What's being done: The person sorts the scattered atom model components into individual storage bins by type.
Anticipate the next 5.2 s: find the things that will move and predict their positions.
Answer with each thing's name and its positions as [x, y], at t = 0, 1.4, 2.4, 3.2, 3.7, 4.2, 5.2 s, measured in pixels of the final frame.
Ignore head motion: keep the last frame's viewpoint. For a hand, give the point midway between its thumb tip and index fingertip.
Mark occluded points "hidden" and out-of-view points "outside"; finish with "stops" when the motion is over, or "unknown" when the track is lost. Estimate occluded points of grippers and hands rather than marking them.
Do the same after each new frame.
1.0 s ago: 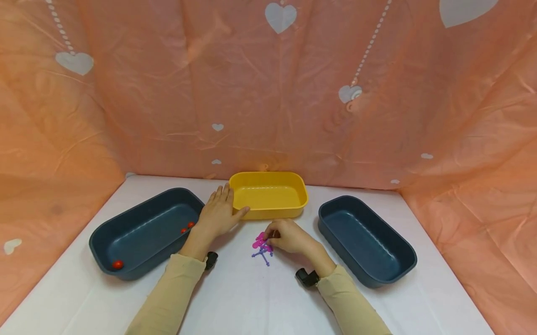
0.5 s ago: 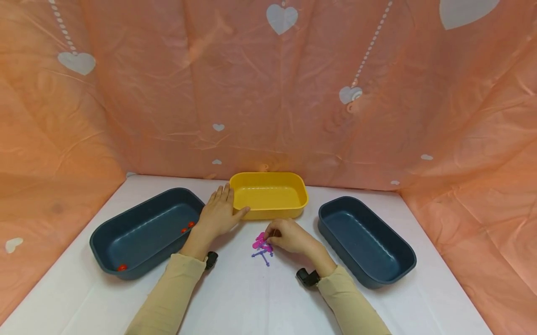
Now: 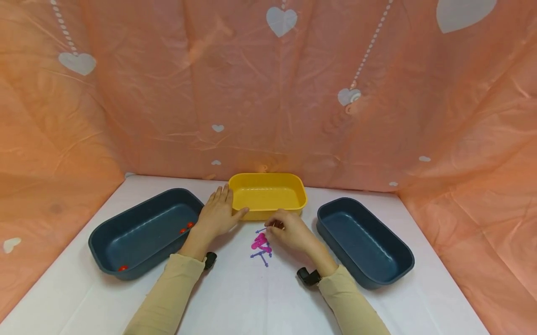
purple model bond stick: [262, 230] [267, 195] hidden hidden hidden hidden hidden
right hand: [263, 229] [268, 195] [271, 196] [268, 220] [266, 240] [263, 246] [261, 246]

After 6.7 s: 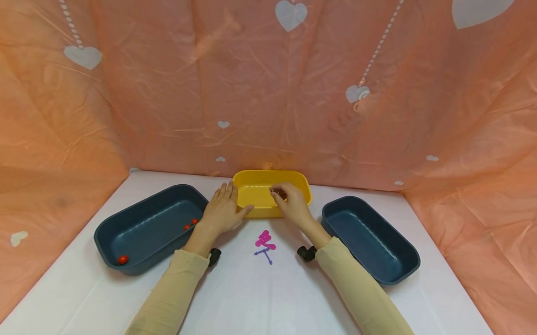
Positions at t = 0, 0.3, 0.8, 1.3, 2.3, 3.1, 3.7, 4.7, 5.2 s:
purple model bond stick: [274, 193] [271, 187] [265, 202] [265, 202] hidden hidden hidden hidden hidden
purple model bond stick: [261, 251] [261, 251] [261, 251] [261, 251] [261, 251] [261, 251] [259, 250] [262, 242] [271, 219]
right hand: [267, 193] [267, 189] [267, 188] [268, 190] [264, 222] [256, 251] [256, 252] [256, 245] [263, 222]

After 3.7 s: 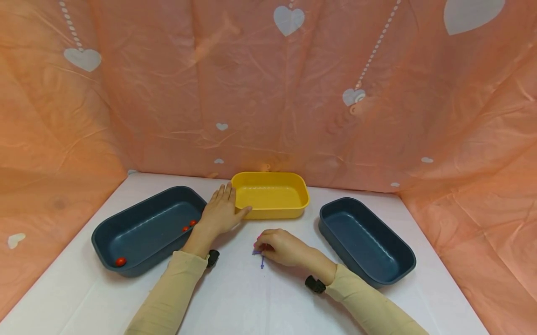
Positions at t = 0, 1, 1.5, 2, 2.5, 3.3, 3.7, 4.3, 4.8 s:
purple model bond stick: [258, 251] [260, 243] [269, 220] [272, 201] [274, 191] hidden hidden hidden hidden
right hand: [255, 253] [254, 246] [261, 223] [267, 204] [270, 194] [272, 196] [267, 205] [257, 231] [247, 248]

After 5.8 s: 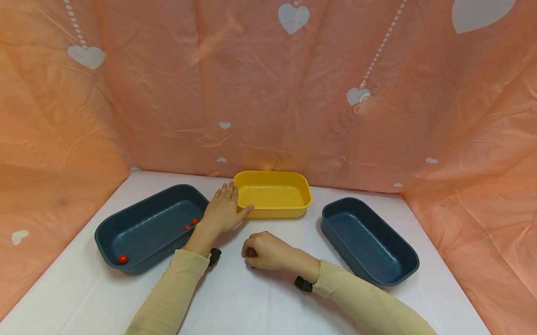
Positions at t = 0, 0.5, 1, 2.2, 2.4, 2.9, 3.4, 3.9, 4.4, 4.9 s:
purple model bond stick: [248, 262] hidden hidden [270, 192] [271, 187] [268, 201] stops
right hand: [242, 261] [244, 261] [247, 251] [265, 193] [266, 189] [268, 190] [277, 194] [304, 201] [353, 212] [388, 242]

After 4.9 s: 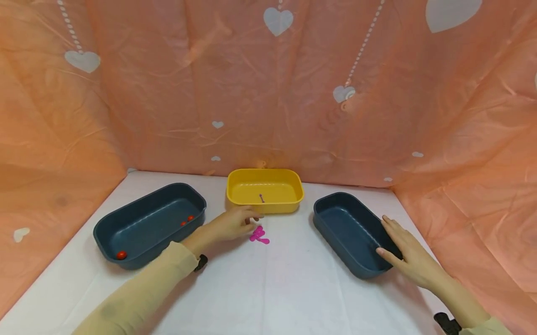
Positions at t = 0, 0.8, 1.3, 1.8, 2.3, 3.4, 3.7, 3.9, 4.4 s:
pink teardrop model piece: [253, 237] [256, 236] [255, 236] [256, 235] [260, 227] [316, 210] [329, 212] [335, 214] [345, 216]
left hand: [257, 225] [255, 238] [255, 238] [254, 237] [260, 228] [315, 207] [329, 209] [336, 211] [345, 212]
right hand: [375, 234] [389, 247] stops

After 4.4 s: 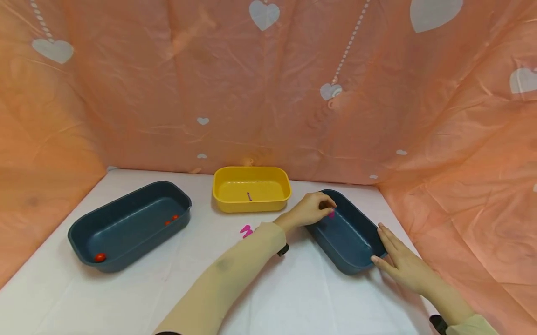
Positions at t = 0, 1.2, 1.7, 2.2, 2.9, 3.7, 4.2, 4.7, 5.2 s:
pink teardrop model piece: [332, 213] [326, 223] stops
pink teardrop model piece: [252, 239] [252, 239] [252, 239] [252, 239] [253, 240] [253, 240] [254, 239] [262, 238] [279, 224]
left hand: [332, 209] [292, 203] [262, 213] [252, 233] [251, 242] [251, 243] [250, 243] [258, 239] [277, 226]

